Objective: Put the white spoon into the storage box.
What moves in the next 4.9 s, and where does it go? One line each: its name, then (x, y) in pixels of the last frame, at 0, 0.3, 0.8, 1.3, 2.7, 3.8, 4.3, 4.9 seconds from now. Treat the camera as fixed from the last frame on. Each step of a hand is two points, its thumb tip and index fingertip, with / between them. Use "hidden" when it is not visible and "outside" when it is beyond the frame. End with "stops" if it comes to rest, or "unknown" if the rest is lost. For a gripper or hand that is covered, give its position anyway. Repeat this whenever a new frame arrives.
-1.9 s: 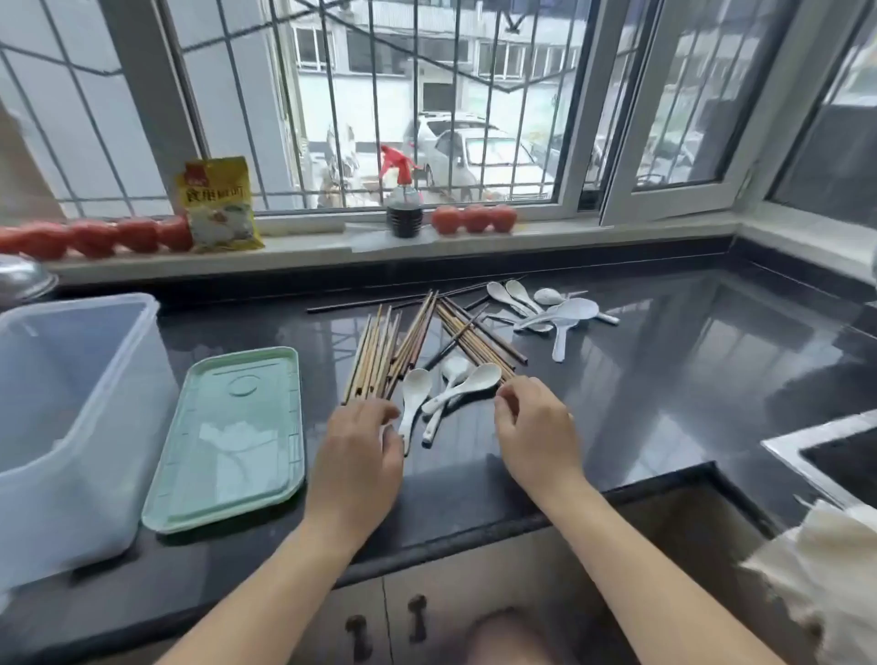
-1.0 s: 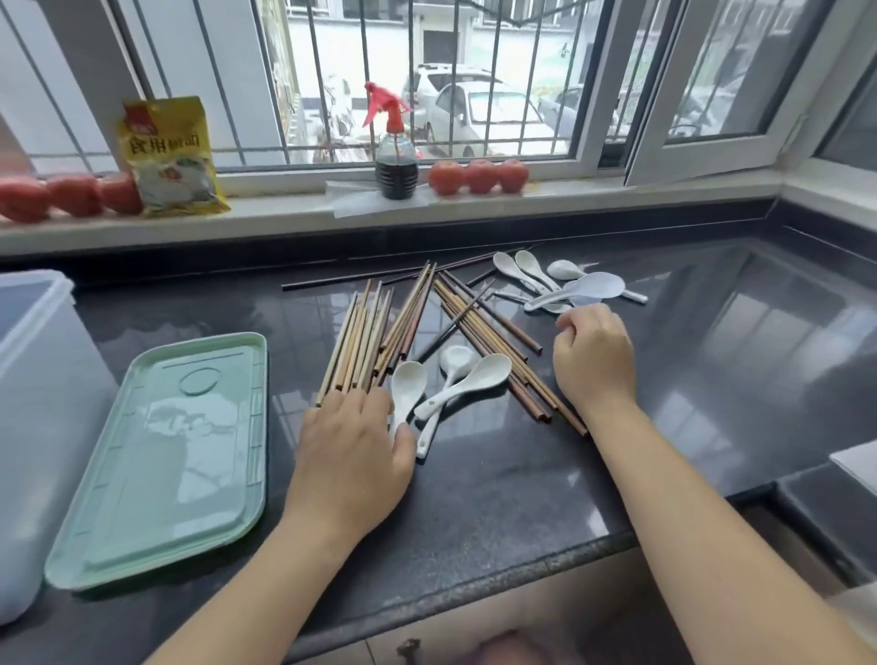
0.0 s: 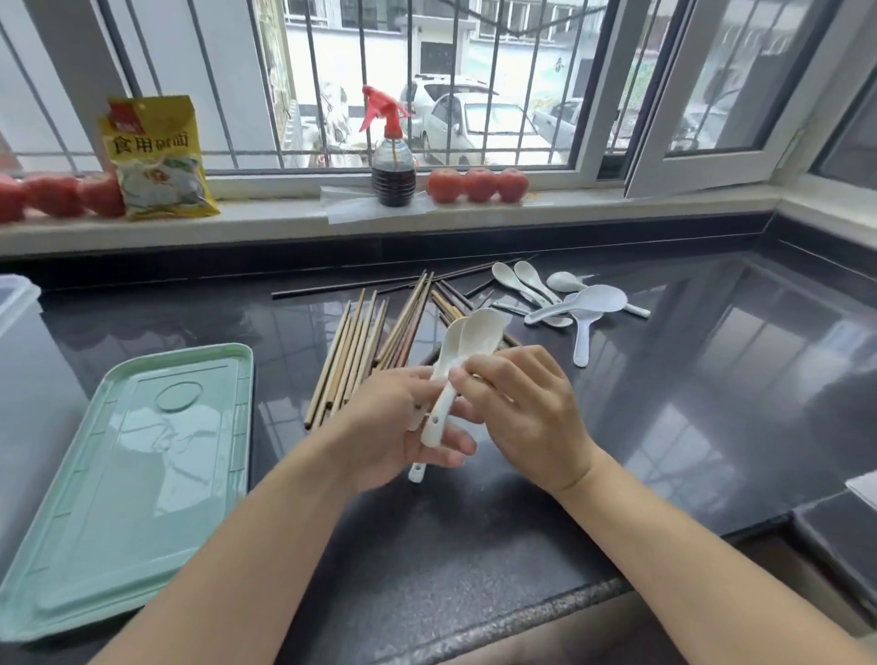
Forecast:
white ceramic soup spoon: (447, 357) (454, 351) (395, 325) (393, 330) (398, 329) (402, 325) (398, 326) (391, 325)
white ceramic soup spoon: (462, 367) (469, 349) (396, 314) (392, 319) (402, 318) (402, 316) (395, 317) (390, 317)
long-handled round white spoon: (592, 292) (592, 292) (592, 292) (592, 292) (590, 292) (649, 272) (600, 314) (686, 360)
left hand: (448, 383)/(475, 392) (454, 359)/(480, 376) (389, 334)/(421, 337) (385, 341)/(416, 342) (394, 340)/(420, 345) (395, 340)/(422, 348) (389, 341)/(417, 352) (387, 339)/(417, 349)
right hand: (465, 369)/(463, 363) (477, 355)/(466, 356) (557, 331)/(556, 327) (560, 335)/(559, 334) (632, 327)/(636, 314) (650, 309)/(630, 319) (627, 359)/(612, 369) (704, 388)/(718, 376)

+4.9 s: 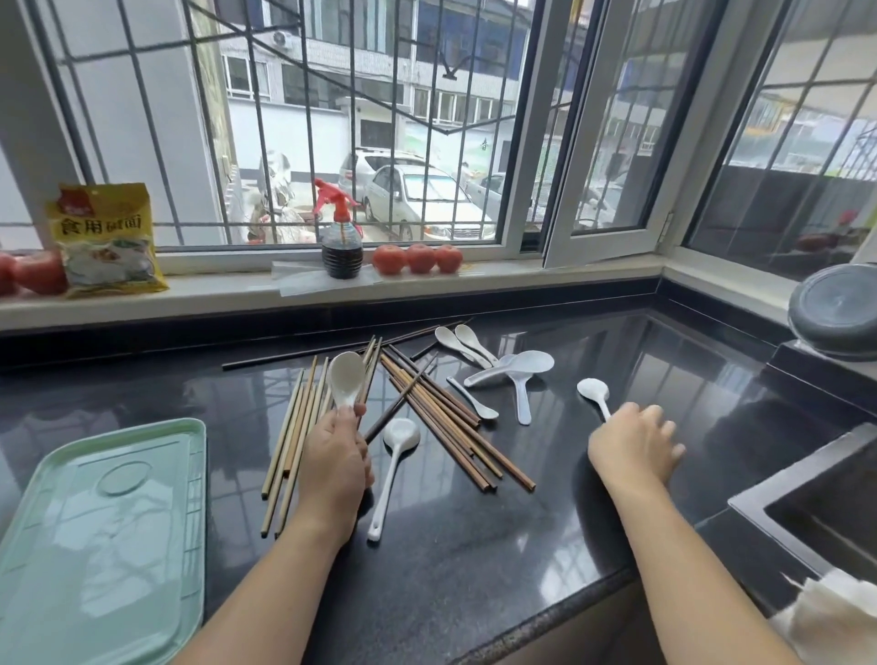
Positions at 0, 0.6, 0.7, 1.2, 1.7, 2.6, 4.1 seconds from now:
white ceramic soup spoon: (458, 344) (458, 344) (451, 339) (413, 329) (351, 379) (346, 372) hidden
white ceramic soup spoon: (476, 343) (476, 343) (476, 343) (476, 343) (476, 343) (463, 337) (306, 423)
left hand: (343, 406)/(370, 413) (346, 402)/(370, 414) (347, 402)/(371, 413) (343, 401)/(367, 418) (346, 397)/(383, 409) (348, 397)/(366, 415) (315, 449)/(340, 449)
right hand: (616, 430)/(626, 419) (468, 354)/(476, 349) (473, 355)/(475, 346) (411, 356)/(411, 362) (353, 398)/(351, 423) (482, 356)/(484, 347) (374, 430)/(368, 428)

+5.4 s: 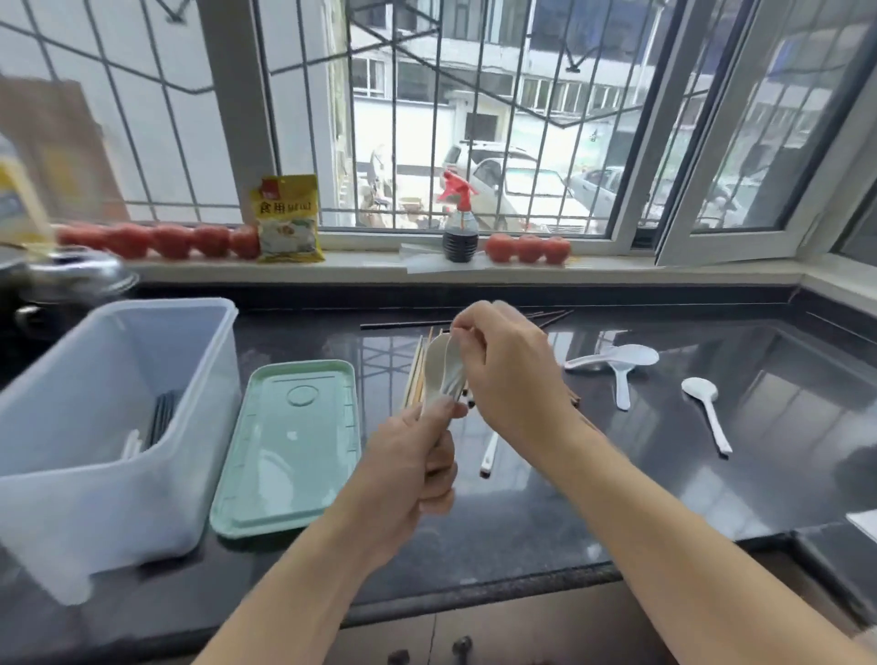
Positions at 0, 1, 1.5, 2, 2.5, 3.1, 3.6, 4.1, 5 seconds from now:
white ceramic soup spoon: hidden hidden (122, 380) (140, 329) hidden hidden hidden hidden hidden
small white spoon: (447, 370) outside outside outside outside outside outside outside outside
left hand: (453, 395)/(467, 418) outside outside outside outside outside outside outside outside
right hand: (464, 327)/(457, 334) outside (124, 337)/(102, 348) (162, 321)/(165, 324) (125, 461)/(111, 460) outside/(1, 342) outside/(16, 246) (106, 461)/(112, 462) outside

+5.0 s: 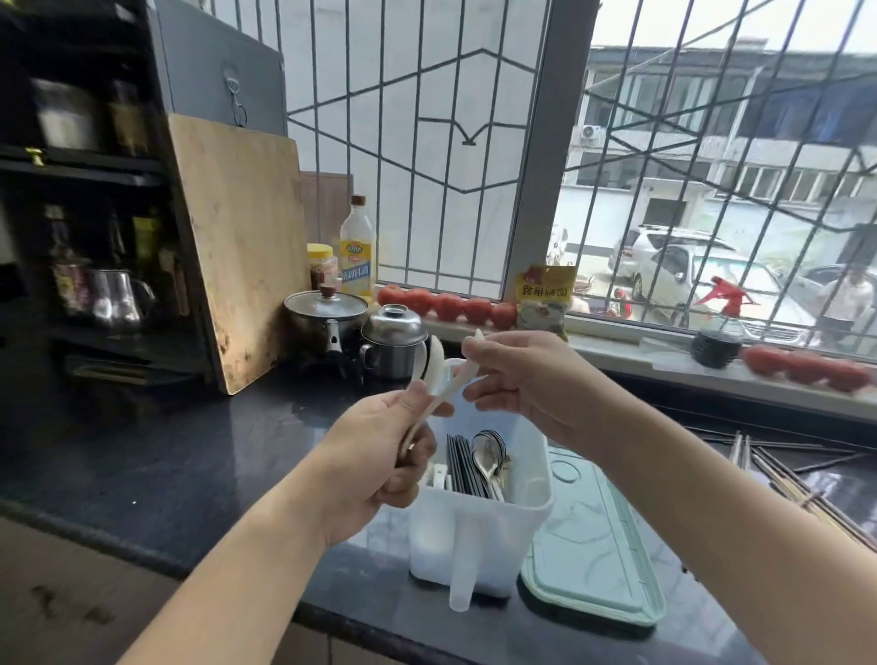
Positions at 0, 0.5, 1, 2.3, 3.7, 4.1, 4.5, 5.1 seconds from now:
small white spoon: (421, 365) (350, 379) (364, 391) (347, 399) hidden hidden hidden hidden
left hand: (427, 382)/(448, 419) (357, 396)/(373, 414) (362, 400)/(389, 421) (343, 417)/(373, 423) (387, 426)/(388, 408) (404, 414)/(407, 398) (579, 382)/(598, 377) (756, 571)/(758, 556)
right hand: (460, 348)/(454, 366) (448, 468)/(475, 480) (459, 470)/(468, 481) (438, 494)/(441, 508) (441, 485)/(445, 487) (443, 464)/(456, 474) (602, 412)/(638, 452) outside

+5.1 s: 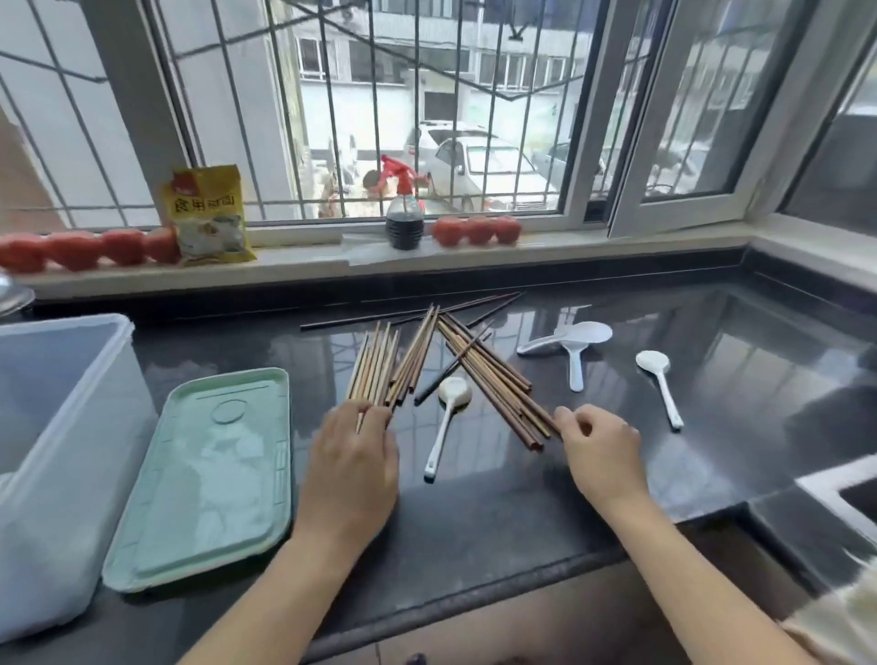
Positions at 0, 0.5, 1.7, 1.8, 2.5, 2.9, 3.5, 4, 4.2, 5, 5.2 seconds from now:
long-handled round white spoon: (662, 385) (662, 385) (634, 366) (598, 376) (269, 315) outside outside (26, 455) (43, 464) hidden hidden
long-handled round white spoon: (445, 422) (445, 422) (445, 422) (452, 405) outside outside outside outside outside outside hidden
left hand: (385, 441)/(387, 426) (357, 450)/(359, 427) (439, 429)/(428, 431) (457, 410)/(434, 416) outside outside outside outside outside outside outside
right hand: (569, 406)/(584, 447) (615, 418)/(606, 408) (636, 398)/(622, 399) (603, 411)/(591, 416) (292, 341)/(287, 361) outside (36, 455)/(27, 448) (64, 471)/(64, 488) (30, 377)/(33, 388) (28, 451)/(14, 474) (45, 490)/(36, 514)

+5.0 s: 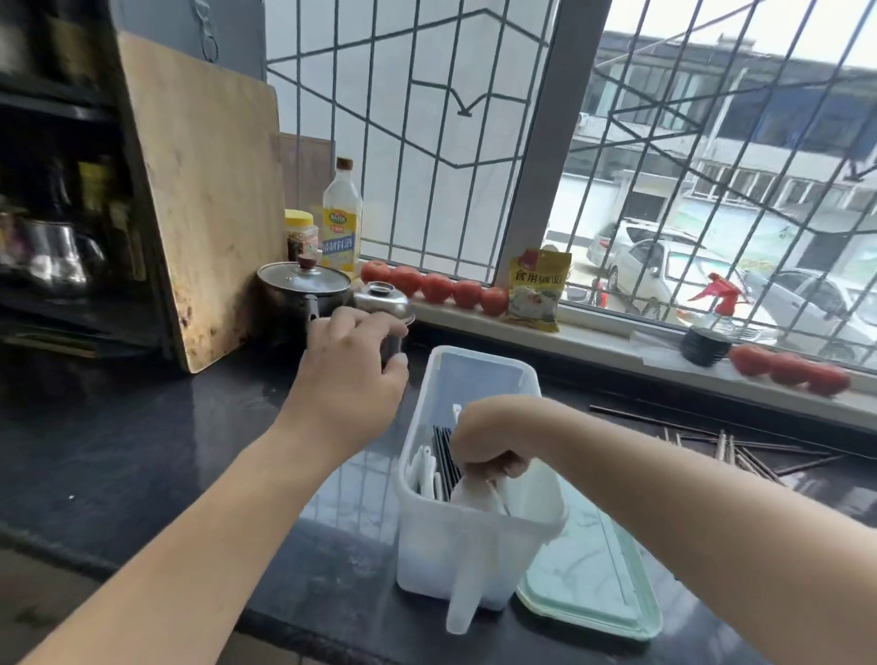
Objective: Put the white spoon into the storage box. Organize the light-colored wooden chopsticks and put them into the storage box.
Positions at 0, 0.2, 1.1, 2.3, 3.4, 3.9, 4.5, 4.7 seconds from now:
light-colored wooden chopsticks: (668, 473) (668, 473) (668, 473) (661, 451) (666, 499) (690, 467) (606, 457) (608, 465)
left hand: (396, 351)/(404, 326) (400, 370)/(411, 351) (708, 585)/(697, 566) (665, 474)/(655, 484) (657, 528)/(673, 544) (673, 508)/(667, 515) (651, 504)/(663, 518) (651, 494)/(661, 502)
right hand: (491, 456)/(490, 472) (469, 484)/(474, 504) (869, 613)/outside (868, 601)/(866, 636) (866, 600)/(867, 639) (824, 584)/(821, 609) (755, 556)/(751, 565) (696, 525)/(687, 513)

